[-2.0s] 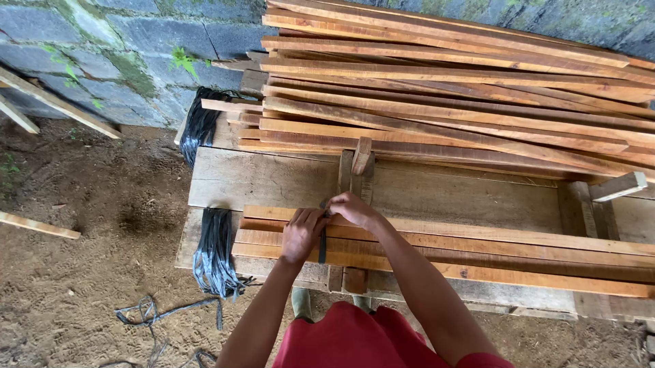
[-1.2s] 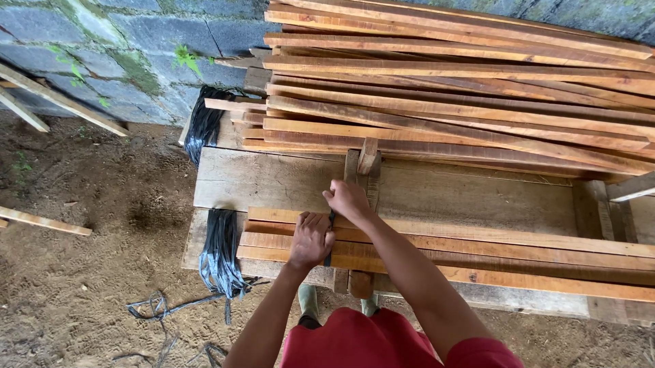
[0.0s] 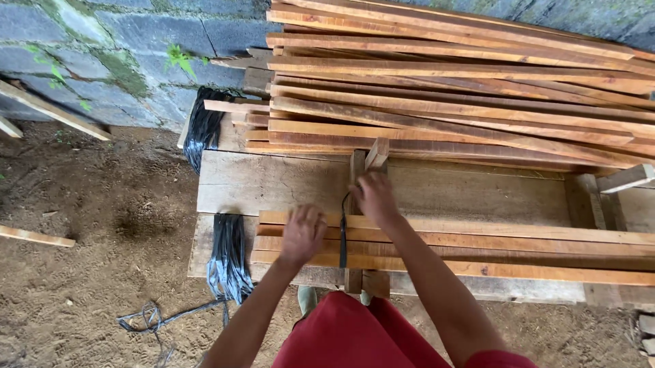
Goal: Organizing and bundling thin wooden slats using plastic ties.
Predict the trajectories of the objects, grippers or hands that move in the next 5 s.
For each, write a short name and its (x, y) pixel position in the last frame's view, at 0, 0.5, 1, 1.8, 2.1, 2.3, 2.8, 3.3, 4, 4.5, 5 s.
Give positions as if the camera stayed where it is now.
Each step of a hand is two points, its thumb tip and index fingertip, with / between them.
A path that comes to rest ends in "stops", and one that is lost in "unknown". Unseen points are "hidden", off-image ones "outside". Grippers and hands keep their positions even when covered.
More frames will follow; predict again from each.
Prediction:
black plastic tie: hidden hidden hidden hidden hidden (221, 236) (288, 187) (321, 228) (322, 223) (367, 202) (548, 221)
left hand: (322, 218)/(321, 214) (309, 221)/(302, 213) (310, 224)/(306, 208) (242, 251)/(232, 248) (236, 242)/(224, 243) (228, 233)/(224, 238) (275, 216)/(272, 209) (310, 235)/(306, 235) (308, 235)/(306, 235) (372, 199)/(369, 198) (540, 251)/(534, 237)
right hand: (351, 186)/(360, 184) (393, 219)/(402, 216) (400, 227)/(409, 215) (412, 222)/(413, 210) (414, 222)/(414, 210) (413, 222)/(413, 212) (414, 225)/(414, 214) (417, 224)/(416, 213) (416, 226)/(420, 211) (439, 246)/(434, 226) (557, 230)/(539, 230)

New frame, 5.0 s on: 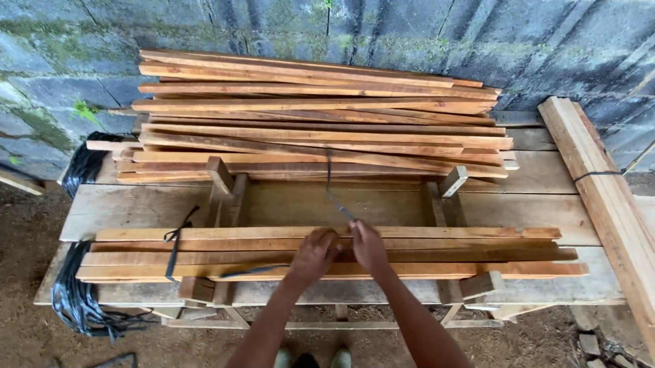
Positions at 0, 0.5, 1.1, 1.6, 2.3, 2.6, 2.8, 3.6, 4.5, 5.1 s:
bundle of thin wooden slats: (330, 252) (330, 252) (338, 245) (329, 239) (342, 244) (340, 240) (340, 242) (344, 244) (341, 243) (348, 248)
black plastic tie: (348, 219) (377, 222) (379, 230) (431, 224) (432, 238) (431, 234) (430, 236) (428, 235) (413, 248) (430, 276)
left hand: (341, 246)/(338, 235) (328, 231)/(321, 218) (331, 236)/(320, 218) (390, 237)/(370, 214) (406, 268)/(412, 227) (403, 266)/(410, 225) (402, 266)/(410, 230) (380, 277)/(380, 281) (421, 279)/(419, 274) (441, 290)/(447, 281)
right hand: (353, 226)/(347, 229) (377, 217)/(376, 218) (379, 218)/(380, 219) (433, 215)/(430, 206) (435, 213)/(435, 217) (435, 211)/(435, 217) (436, 211)/(434, 218) (437, 210)/(435, 224) (432, 209)/(434, 218) (432, 228)/(430, 220)

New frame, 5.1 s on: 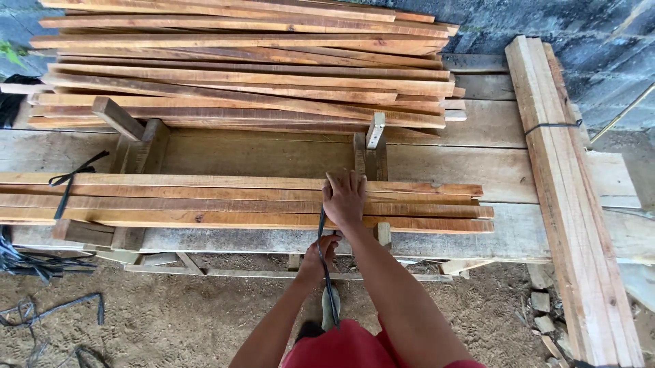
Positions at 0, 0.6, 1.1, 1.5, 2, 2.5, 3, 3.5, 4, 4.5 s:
black plastic tie: (321, 233) (339, 212) (342, 228) (344, 230) (343, 168) (341, 163) (344, 163) (348, 166) (338, 180) (341, 173)
left hand: (334, 247)/(341, 238) (332, 252)/(337, 240) (338, 277)/(343, 262) (336, 261)/(343, 250) (342, 160)/(345, 161) (344, 134)/(345, 138) (345, 134)/(344, 132) (351, 167)/(350, 172) (337, 167)/(343, 176) (334, 159)/(341, 167)
right hand: (325, 184)/(330, 175) (340, 233)/(335, 222) (341, 242)/(337, 236) (346, 223)/(337, 215) (352, 156)/(347, 158) (347, 158)/(340, 157) (345, 155)/(348, 169) (352, 142)/(353, 150) (352, 171)/(348, 170) (354, 166)/(344, 160)

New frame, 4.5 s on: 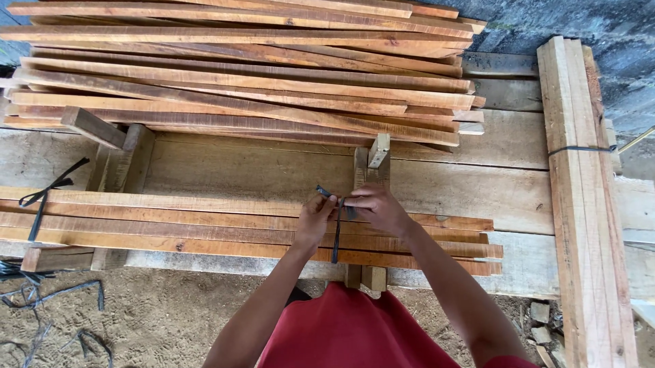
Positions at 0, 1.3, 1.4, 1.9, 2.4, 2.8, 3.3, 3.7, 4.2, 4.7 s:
black plastic tie: (339, 212) (341, 211) (341, 212) (336, 215) (341, 226) (343, 222) (338, 217) (338, 220) (338, 229) (338, 228)
left hand: (332, 197)/(339, 204) (327, 191)/(328, 202) (325, 194)/(328, 204) (327, 209)/(330, 226) (332, 220)/(342, 238) (339, 236)/(344, 237) (336, 230)/(341, 238) (328, 222)/(336, 239) (339, 230)/(344, 244) (333, 232)/(347, 233)
right hand: (353, 205)/(342, 199) (343, 172)/(344, 185) (342, 169)/(344, 177) (353, 161)/(353, 169) (330, 173)/(330, 186) (327, 174)/(331, 190) (340, 178)/(333, 187) (338, 173)/(347, 183) (316, 186)/(323, 193) (325, 180)/(326, 188)

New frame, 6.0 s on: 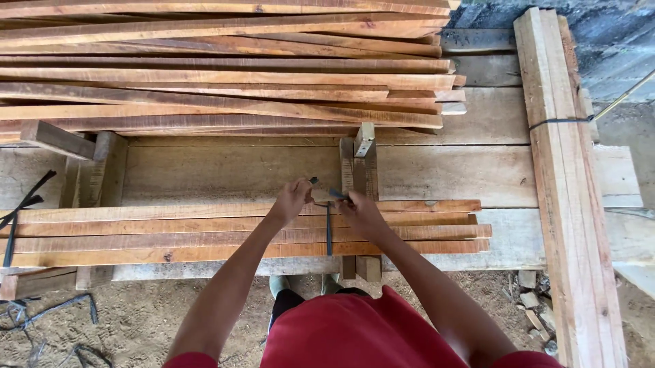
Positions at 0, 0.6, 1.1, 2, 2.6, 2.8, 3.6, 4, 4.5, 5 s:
black plastic tie: (329, 210) (327, 208) (327, 221) (326, 225) (331, 214) (329, 214) (323, 210) (323, 210) (326, 210) (323, 219)
left hand: (311, 180)/(309, 199) (305, 200)/(314, 221) (314, 216)/(327, 228) (327, 232)/(332, 235) (318, 199)/(322, 205) (315, 182)/(316, 200) (317, 201)/(317, 203) (321, 194)/(326, 204) (325, 203)/(325, 196) (327, 204)/(319, 207)
right hand: (339, 203)/(338, 205) (343, 154)/(336, 164) (305, 173)/(311, 184) (301, 173)/(309, 182) (356, 171)/(349, 181) (349, 213)/(341, 208) (330, 220)/(324, 203) (327, 225)/(324, 208) (339, 207)/(334, 215) (305, 178)/(299, 187)

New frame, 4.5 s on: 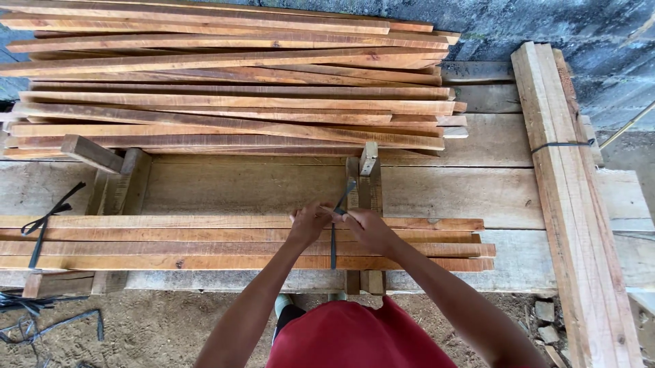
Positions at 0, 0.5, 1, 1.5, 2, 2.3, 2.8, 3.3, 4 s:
left hand: (333, 214)/(334, 207) (336, 215)/(328, 218) (336, 215)/(331, 215) (337, 218)/(333, 215) (331, 219)/(323, 214) (330, 217)/(317, 215) (328, 217)/(323, 213) (338, 219)/(329, 214) (330, 221)/(326, 223)
right hand: (347, 214)/(342, 223) (315, 187)/(309, 197) (342, 223)/(336, 209) (339, 223)/(334, 211) (338, 219)/(331, 211) (335, 216)/(335, 216) (337, 211)/(340, 209) (336, 210)/(341, 208) (330, 192)/(330, 193)

